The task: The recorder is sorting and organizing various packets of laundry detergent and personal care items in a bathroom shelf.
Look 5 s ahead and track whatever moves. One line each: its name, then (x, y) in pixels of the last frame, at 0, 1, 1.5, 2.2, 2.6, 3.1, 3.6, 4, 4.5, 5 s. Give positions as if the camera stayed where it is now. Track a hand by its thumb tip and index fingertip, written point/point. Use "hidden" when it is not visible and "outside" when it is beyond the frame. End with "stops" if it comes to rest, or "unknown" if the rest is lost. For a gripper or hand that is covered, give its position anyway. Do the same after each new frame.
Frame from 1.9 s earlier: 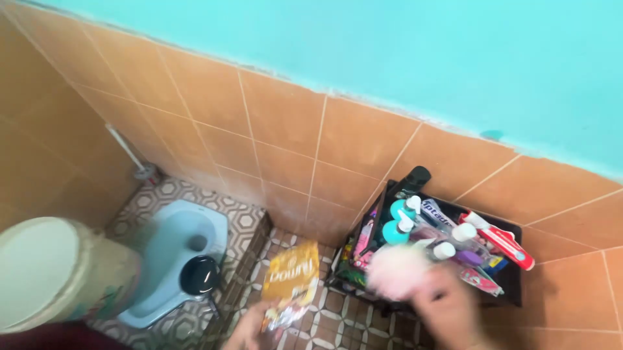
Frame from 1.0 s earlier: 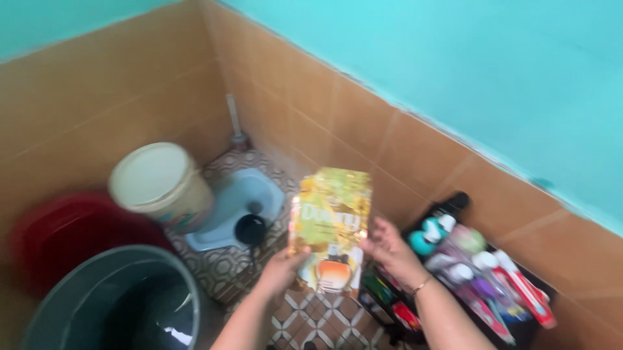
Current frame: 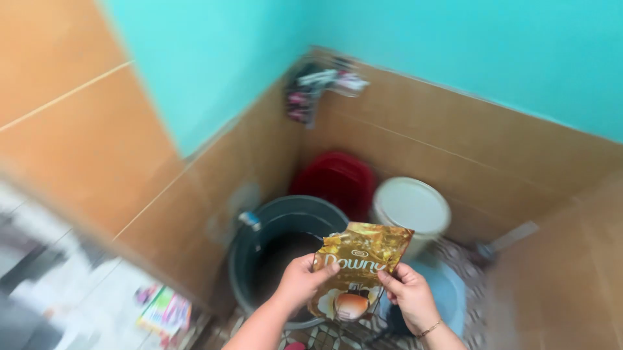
gold Downy pouch: (358, 270) outside outside (129, 321) (147, 303) stops
small white tube with red and purple label: (317, 78) (317, 78) (317, 78) (317, 78) (317, 78) (317, 78) (317, 78) (317, 74) (320, 61) (272, 147)
left hand: (336, 267)/(339, 264) outside outside (72, 345)/(72, 344) (81, 297)/(90, 294) (227, 230)/(233, 221) (306, 123)/(307, 121) (307, 93)/(306, 92) (289, 95)/(287, 96) (277, 137)/(271, 132)
right hand: (380, 275)/(377, 273) (204, 306)/(199, 302) (194, 299)/(190, 298) (208, 279)/(208, 280) (220, 288)/(219, 286) (305, 229)/(301, 226) (364, 127)/(360, 125) (327, 74)/(327, 65) (329, 58)/(326, 57) (280, 132)/(272, 126)

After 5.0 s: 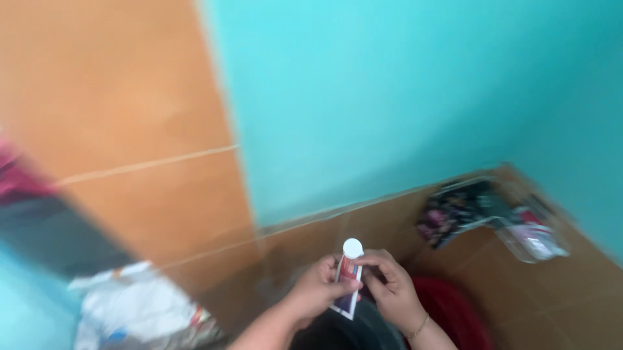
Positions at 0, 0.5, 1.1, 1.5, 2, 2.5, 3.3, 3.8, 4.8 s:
small white tube with red and purple label: (349, 278) (151, 310) hidden hidden hidden hidden hidden hidden hidden
black tube with gold lettering: (459, 197) (459, 197) (459, 197) (459, 197) (459, 197) (465, 189) (449, 187) (482, 186) (473, 183)
dark grey face wash tube: (490, 201) (490, 201) (490, 201) (490, 201) (490, 201) (490, 201) (490, 201) (495, 200) (505, 198)
left hand: (355, 281)/(357, 264) (138, 313)/(149, 306) (166, 308)/(174, 299) (388, 300)/(391, 281) (442, 231)/(440, 214) (417, 199)/(423, 188) (430, 196)/(422, 189) (425, 195)/(425, 190) (424, 199)/(423, 192)
right hand: (367, 273)/(360, 261) (213, 325)/(209, 316) (269, 345)/(266, 332) (417, 327)/(414, 313) (458, 239)/(458, 238) (467, 197)/(460, 189) (445, 201)/(445, 188) (486, 189)/(483, 183) (517, 206)/(513, 205)

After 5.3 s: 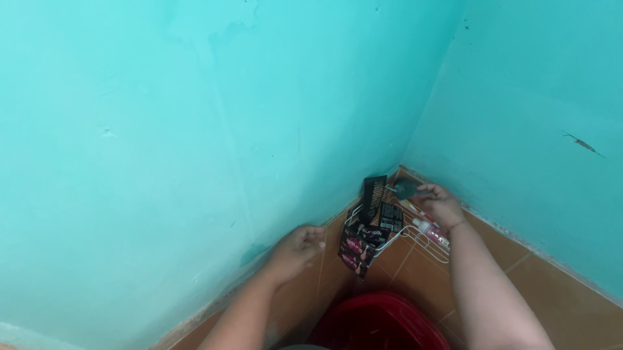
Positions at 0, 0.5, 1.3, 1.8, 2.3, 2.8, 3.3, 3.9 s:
dark grey face wash tube: (408, 190) (405, 181) (395, 182) (403, 182) (400, 184) (395, 182) stops
pink bottle with white pump: (433, 233) (433, 233) (433, 233) (433, 233) (433, 233) (433, 233) (433, 233) (395, 223)
right hand: (417, 203)/(416, 190) (419, 174)/(413, 175) (404, 201)/(418, 182) (410, 179)/(410, 172) (407, 187)/(420, 176) (379, 215)/(393, 191) (414, 209)/(412, 202) (399, 211)/(396, 219)

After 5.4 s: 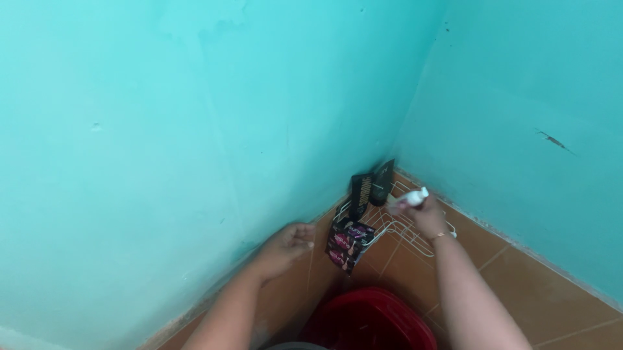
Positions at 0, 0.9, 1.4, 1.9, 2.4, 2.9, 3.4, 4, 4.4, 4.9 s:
pink bottle with white pump: (408, 201) (369, 205) stops
red and white toothpaste tube: hidden (417, 206) (423, 214) (439, 201) (411, 224) (407, 234) stops
right hand: (403, 209)/(411, 196) (419, 209)/(420, 199) (440, 220)/(440, 215) (445, 201)/(432, 197) (408, 224)/(410, 214) (425, 215)/(424, 211) (422, 220)/(425, 219) (415, 225)/(421, 222) (427, 226)/(426, 222) (423, 222)/(429, 218)

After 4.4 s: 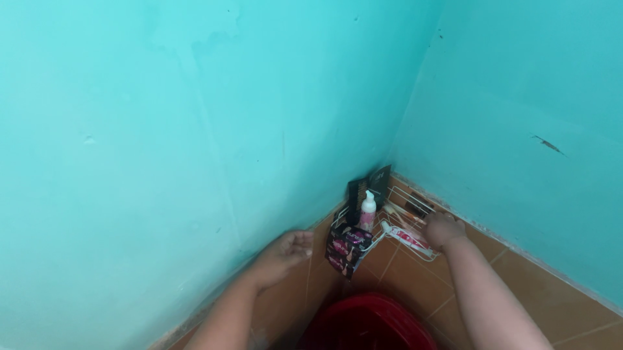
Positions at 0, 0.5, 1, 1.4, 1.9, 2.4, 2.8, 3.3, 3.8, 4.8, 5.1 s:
orange and white toothbrush: (411, 220) (414, 222) (416, 224) (417, 223) (408, 206) (434, 185) (409, 211) (417, 200) (419, 228) (404, 216) (404, 224)
pink toothbrush with yellow bristles: hidden (413, 241) (409, 219) (414, 218) (404, 203) (445, 178) (402, 226) stops
right hand: (427, 230)/(426, 226) (423, 227)/(428, 222) (411, 230)/(420, 229) (418, 225)/(421, 227) (403, 208)/(409, 213) (437, 182)/(437, 182) (407, 228)/(404, 217) (412, 209)/(410, 198) (421, 240)/(426, 236) (409, 222)/(404, 212) (407, 227)/(401, 218)

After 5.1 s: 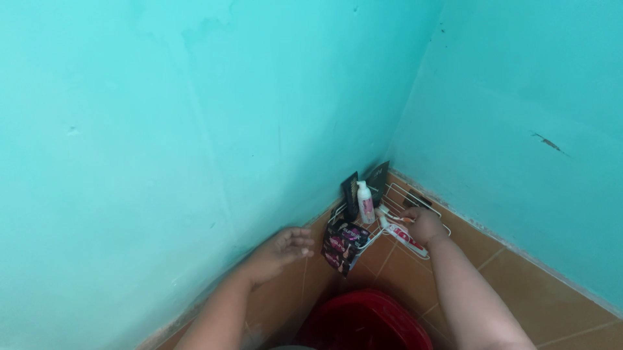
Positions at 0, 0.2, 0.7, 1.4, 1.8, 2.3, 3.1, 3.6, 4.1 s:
blue toothbrush: hidden hidden hidden hidden (363, 246) (371, 218) (386, 221) (426, 229) (410, 219)
strip of black and pink sachets: (344, 245) (344, 245) (344, 245) (343, 246) hidden hidden (355, 262) (346, 262) (351, 261)
left hand: (306, 249)/(309, 233) (307, 249)/(309, 232) (305, 251)/(308, 235) (320, 243)/(321, 230) (364, 239)/(370, 220) (376, 213)/(374, 208) (356, 209)/(345, 195) (326, 249)/(328, 237) (301, 276)/(308, 267)
right hand: (406, 223)/(400, 214) (410, 216)/(406, 207) (400, 219)/(401, 217) (351, 275)/(355, 259) (355, 265)/(350, 256) (386, 250)/(393, 244) (402, 238)/(401, 232) (447, 243)/(445, 236) (429, 240)/(424, 224)

